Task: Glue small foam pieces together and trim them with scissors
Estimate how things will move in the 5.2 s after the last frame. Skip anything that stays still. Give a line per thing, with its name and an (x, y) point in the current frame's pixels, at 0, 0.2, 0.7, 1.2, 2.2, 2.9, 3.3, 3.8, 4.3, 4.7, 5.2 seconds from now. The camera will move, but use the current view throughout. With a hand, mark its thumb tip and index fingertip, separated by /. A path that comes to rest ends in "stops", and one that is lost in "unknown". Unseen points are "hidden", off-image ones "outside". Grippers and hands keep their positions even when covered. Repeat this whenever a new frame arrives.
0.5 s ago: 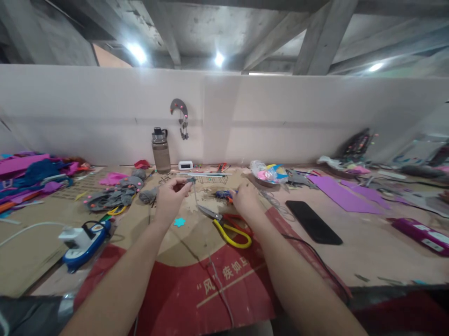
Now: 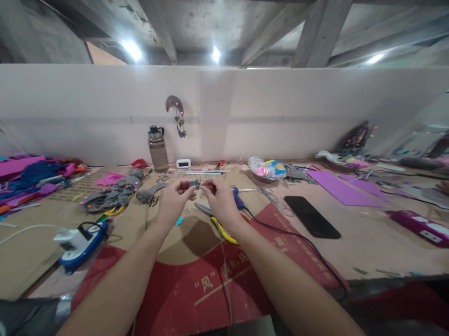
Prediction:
left hand: (196, 186)/(193, 184) (200, 189)/(198, 187) (197, 190)/(196, 188) (203, 192)/(204, 190) (203, 191)/(205, 188) (197, 186)/(198, 183) (200, 188)/(202, 183) (198, 188)/(203, 179) (199, 190)/(198, 187) stops

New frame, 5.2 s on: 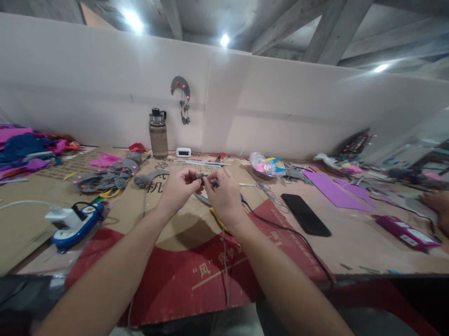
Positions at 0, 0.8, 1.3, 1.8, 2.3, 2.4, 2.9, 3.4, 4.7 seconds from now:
left hand: (203, 182)/(202, 179) (201, 179)/(200, 174) (203, 180)/(201, 176) (208, 186)/(212, 178) (204, 177)/(203, 176) (204, 177)/(202, 176) (203, 176)/(202, 176) (204, 178)/(204, 181) (201, 177)/(202, 181)

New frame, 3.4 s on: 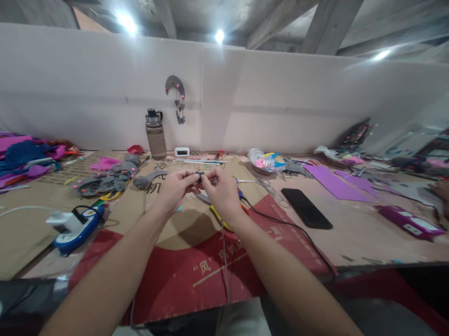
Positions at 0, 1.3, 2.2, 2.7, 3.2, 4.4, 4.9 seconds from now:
blue hot glue gun: (236, 185) (236, 185) (236, 185) (223, 183) (223, 156) (204, 170) (204, 171)
small grey foam star on a grey cord: (200, 175) (199, 179) (194, 175) (183, 165) (177, 162) stops
left hand: (201, 176)/(201, 180) (198, 176)/(200, 180) (196, 175)/(193, 170) (183, 167)/(181, 161) (177, 166)/(175, 164) (180, 167)/(180, 166) (180, 167)/(180, 165)
right hand: (204, 176)/(206, 180) (206, 178)/(208, 183) (203, 179)/(202, 188) (227, 192)/(228, 191) (220, 172)/(216, 166) (206, 182)/(202, 171) (206, 182)/(203, 173)

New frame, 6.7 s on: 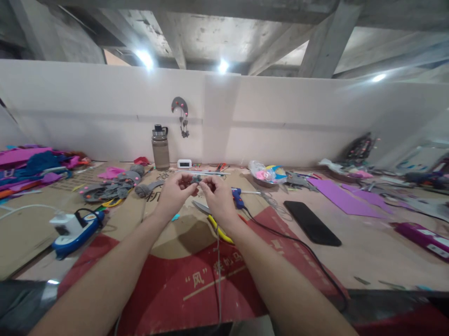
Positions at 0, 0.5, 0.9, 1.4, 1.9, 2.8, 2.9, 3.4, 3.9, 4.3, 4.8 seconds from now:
small grey foam star on a grey cord: (197, 179) (199, 181) (201, 183) (200, 183) (199, 181) (199, 183) (199, 184) (197, 184) (202, 186) (200, 190) (197, 183)
left hand: (199, 184)/(195, 180) (202, 184)/(202, 183) (201, 185)/(203, 184) (203, 188)/(202, 186) (197, 183)/(198, 182) (201, 189)/(201, 184) (201, 188)/(200, 185) (198, 187)/(197, 188) (200, 188)/(202, 185) (202, 193)/(201, 193) (197, 186)/(195, 185)

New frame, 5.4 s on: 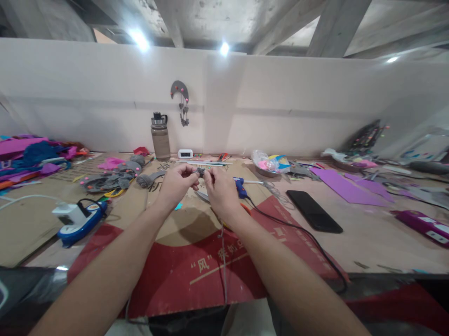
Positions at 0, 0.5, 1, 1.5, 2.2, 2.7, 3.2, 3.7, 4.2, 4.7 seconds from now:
small grey foam star on a grey cord: (201, 172) (200, 169) (200, 169) (204, 171) (203, 170) (202, 169) (212, 170) (227, 162) (209, 174) (205, 183)
left hand: (200, 174)/(198, 174) (201, 172)/(200, 174) (201, 172)/(202, 173) (205, 176)/(207, 174) (201, 172)/(201, 176) (200, 171)/(200, 175) (208, 180)/(208, 179) (190, 174)/(192, 183) (197, 172)/(198, 172) (195, 168)/(197, 170)
right hand: (206, 172)/(205, 179) (204, 171)/(204, 180) (205, 171)/(205, 180) (208, 170)/(208, 172) (202, 173)/(208, 175) (206, 171)/(209, 172) (214, 168)/(216, 171) (225, 167)/(224, 168) (210, 173)/(213, 179) unknown

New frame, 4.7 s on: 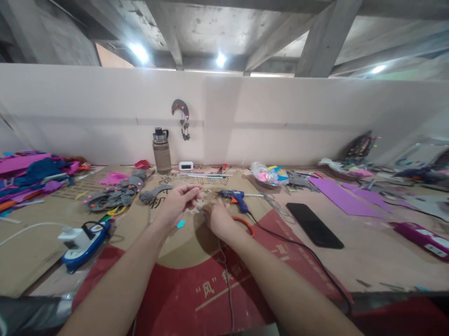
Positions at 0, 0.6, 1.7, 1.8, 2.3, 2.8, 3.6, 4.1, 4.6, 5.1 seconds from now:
small grey foam star on a grey cord: (209, 204) (204, 217) stops
left hand: (199, 189)/(201, 189) (206, 198)/(205, 193) (203, 195)/(203, 191) (202, 195)/(203, 191) (208, 202)/(209, 196) (207, 204)/(209, 195) (207, 200)/(208, 193) (206, 203)/(207, 192) (205, 205)/(207, 195) (201, 192)/(199, 190)

